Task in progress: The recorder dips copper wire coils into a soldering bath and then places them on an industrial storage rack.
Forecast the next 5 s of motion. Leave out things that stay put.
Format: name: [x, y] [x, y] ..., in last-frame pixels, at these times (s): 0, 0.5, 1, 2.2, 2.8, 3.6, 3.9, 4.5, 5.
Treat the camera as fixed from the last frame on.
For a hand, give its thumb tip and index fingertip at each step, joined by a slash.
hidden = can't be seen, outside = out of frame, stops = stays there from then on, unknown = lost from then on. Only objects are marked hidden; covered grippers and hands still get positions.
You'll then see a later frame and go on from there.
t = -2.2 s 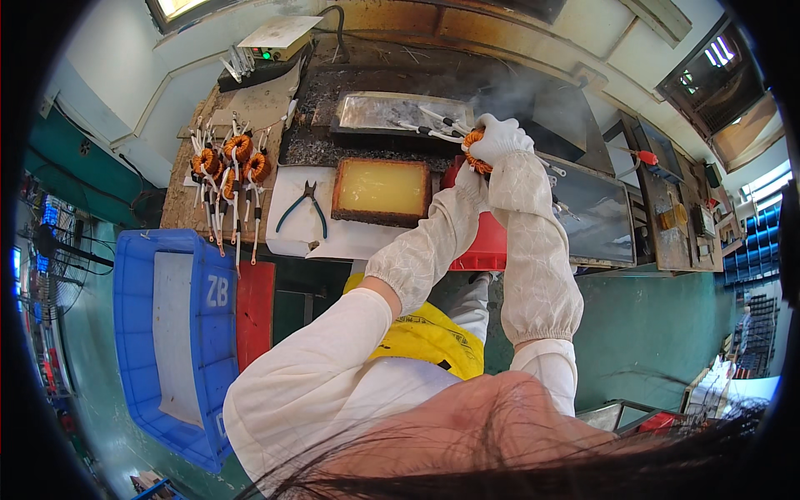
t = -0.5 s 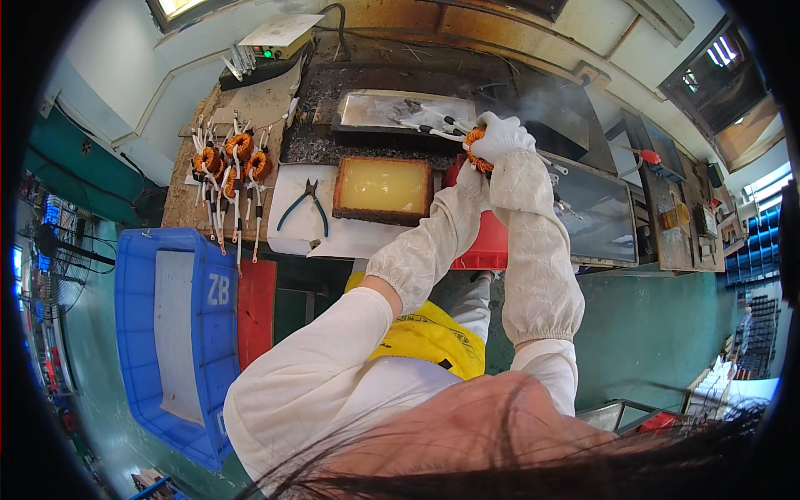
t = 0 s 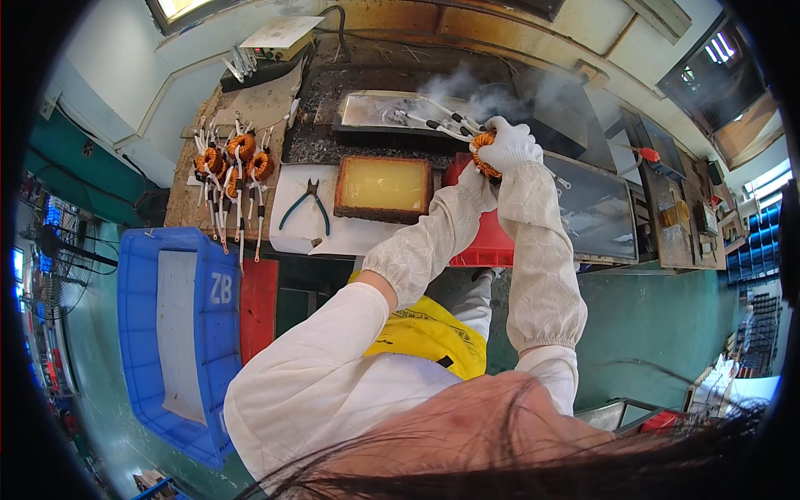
copper wire coil with white leads: [484, 144] [514, 151] [541, 171] [624, 313] [618, 294] outside outside outside outside
copper wire coil with white leads: [485, 162] [493, 159] [514, 180] [503, 176] [505, 177] [495, 161] [496, 156] [486, 150] [478, 147]
left hand: [464, 150]/[484, 144] [486, 153]/[507, 154] [507, 162]/[527, 168] [499, 156]/[523, 173] [500, 158]/[523, 173] [497, 147]/[518, 162] [497, 145]/[518, 159] [489, 138]/[508, 151] [478, 135]/[501, 147]
right hand: [476, 149]/[493, 127] [486, 170]/[509, 140] [537, 173]/[554, 157] [619, 308]/[630, 296] [607, 298]/[616, 277] outside outside outside outside

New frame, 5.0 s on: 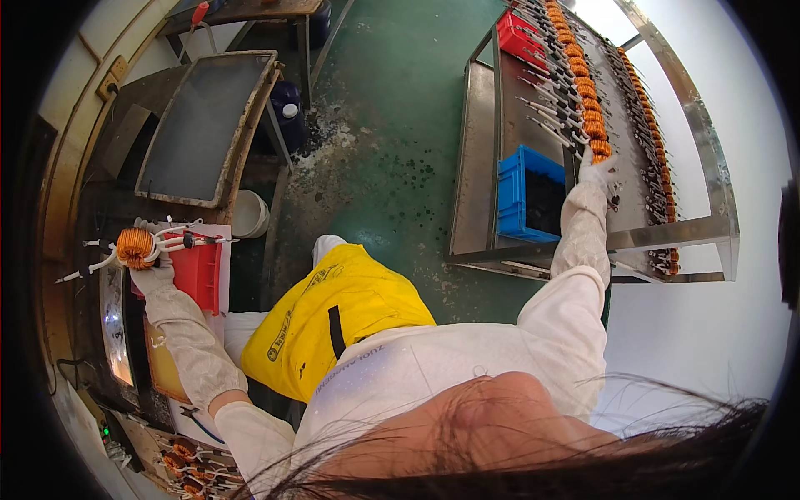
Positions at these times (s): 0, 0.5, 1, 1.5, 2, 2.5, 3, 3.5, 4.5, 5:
copper wire coil with white leads: [600, 150] [595, 185] [595, 185] [595, 185] [595, 185] [595, 185] [595, 185] [595, 185] hidden hidden
copper wire coil with white leads: [136, 247] [148, 242] [163, 212] [162, 202] [266, 129] [280, 122] [370, 94] [557, 164] [614, 188] hidden
left hand: [126, 247]/[137, 221] [165, 238]/[154, 229] [144, 221]/[156, 200] [133, 227]/[153, 195] [138, 222]/[160, 192] [136, 223]/[158, 195] [135, 228]/[160, 192] [126, 234]/[152, 200] [163, 219]/[155, 201] [144, 208]/[163, 190]
right hand: [583, 150]/[614, 159] [548, 182]/[565, 177] [300, 152]/[294, 131] [159, 203]/[150, 177] [261, 122]/[258, 120] [282, 125]/[270, 103] [378, 99]/[367, 71] [552, 163]/[552, 144] [530, 122]/[542, 116] [247, 107]/[246, 81]

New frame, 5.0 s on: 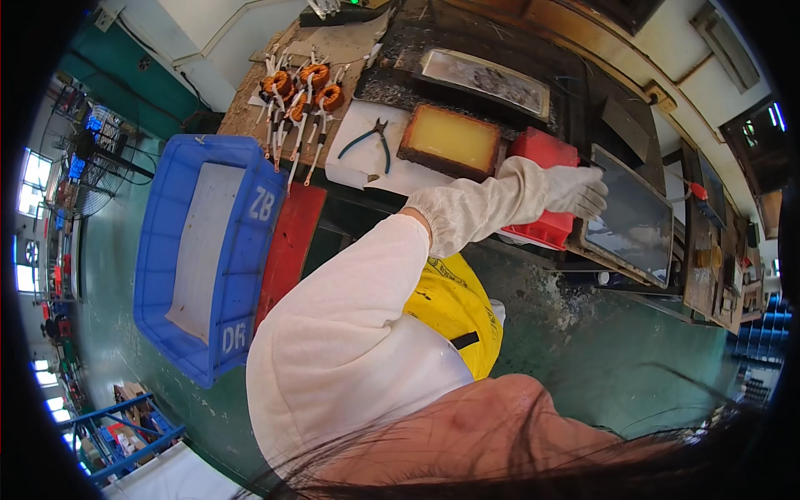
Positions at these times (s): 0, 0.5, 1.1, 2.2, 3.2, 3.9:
left hand: [598, 171]/[605, 193] [626, 312]/[627, 335] [510, 317]/[535, 336] [504, 213]/[510, 195] [511, 281]/[517, 284] [594, 363]/[591, 417]
right hand: [638, 273]/[654, 269] [626, 350]/[653, 330] [693, 316]/[661, 348] [602, 337]/[589, 303] [653, 301]/[646, 272] [706, 230]/[696, 201]

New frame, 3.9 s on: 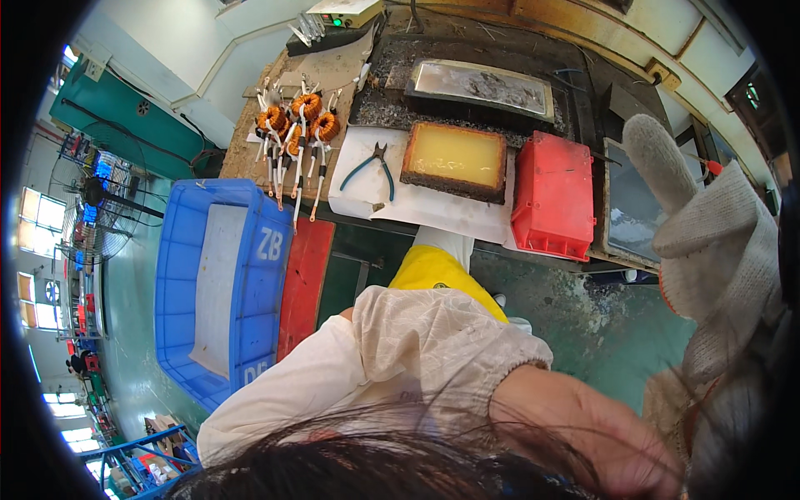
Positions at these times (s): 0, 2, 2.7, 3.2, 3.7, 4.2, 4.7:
left hand: [616, 422]/[612, 468] [145, 458]/[212, 453] unknown
right hand: [746, 245]/[731, 205] [761, 315]/[765, 293] [683, 378]/[689, 359] [673, 348]/[681, 328] [730, 299]/[739, 280] [709, 358]/[728, 333] [671, 286]/[682, 258]

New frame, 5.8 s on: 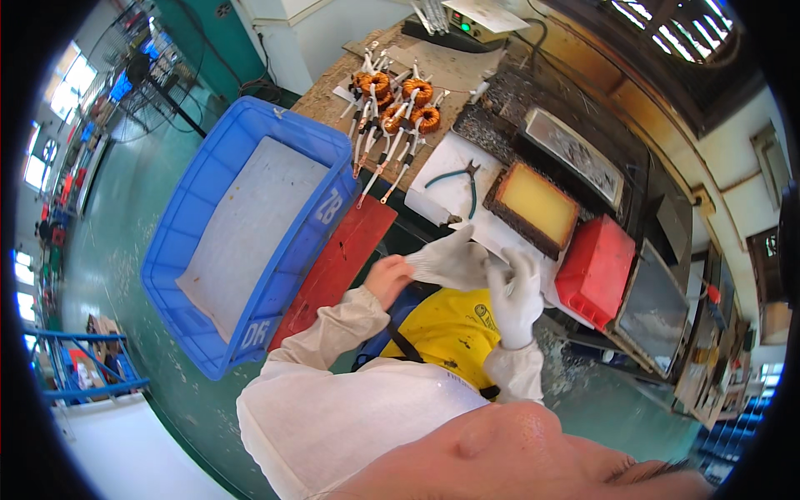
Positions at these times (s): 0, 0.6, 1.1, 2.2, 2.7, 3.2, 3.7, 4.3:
copper wire coil with white leads: [416, 91] [416, 91] [416, 91] [417, 91] [410, 93] [440, 72] [597, 248] [615, 266]
left hand: [412, 267]/[415, 265] [436, 286]/[437, 283] [441, 248]/[447, 268] [436, 98]/[431, 86] [416, 101]/[407, 90] [454, 85]/[442, 70] [586, 262]/[606, 237] [612, 271]/[617, 246]
right hand: [497, 268]/[505, 255] [432, 289]/[436, 290] [423, 299]/[431, 299] [436, 290]/[442, 293] [464, 310]/[464, 309] [475, 314]/[474, 313] [539, 317]/[543, 312] [621, 263]/[631, 253]

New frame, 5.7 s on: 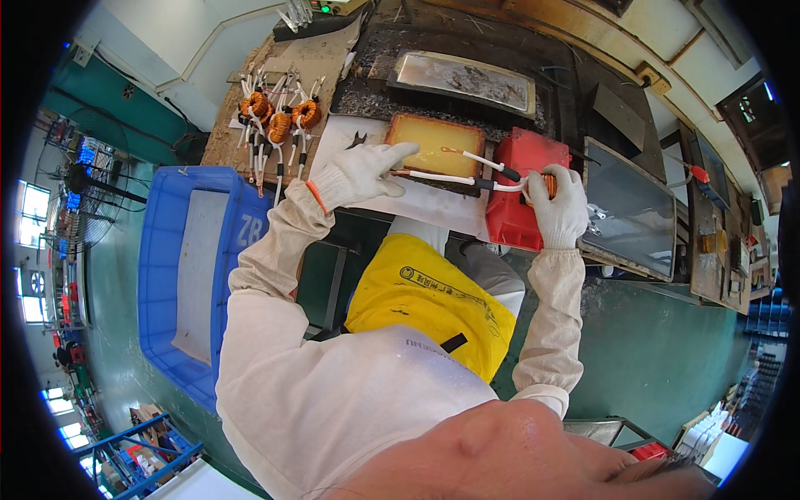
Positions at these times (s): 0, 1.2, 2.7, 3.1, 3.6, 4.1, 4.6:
copper wire coil with white leads: [256, 106] [252, 107] [283, 51] [490, 95] [547, 161] [551, 162] [553, 166]
left hand: [401, 186]/[415, 151] [273, 102]/[270, 105] [277, 75]/[280, 80] [447, 124]/[446, 122] [523, 169]/[520, 169] [541, 179]/[543, 144] [538, 198]/[551, 145]
right hand: [534, 175]/[548, 174] [539, 177]/[551, 172] [550, 182]/[564, 164] [539, 159]/[583, 126] [549, 212]/[574, 177] [547, 219]/[576, 185] [547, 205]/[567, 140]

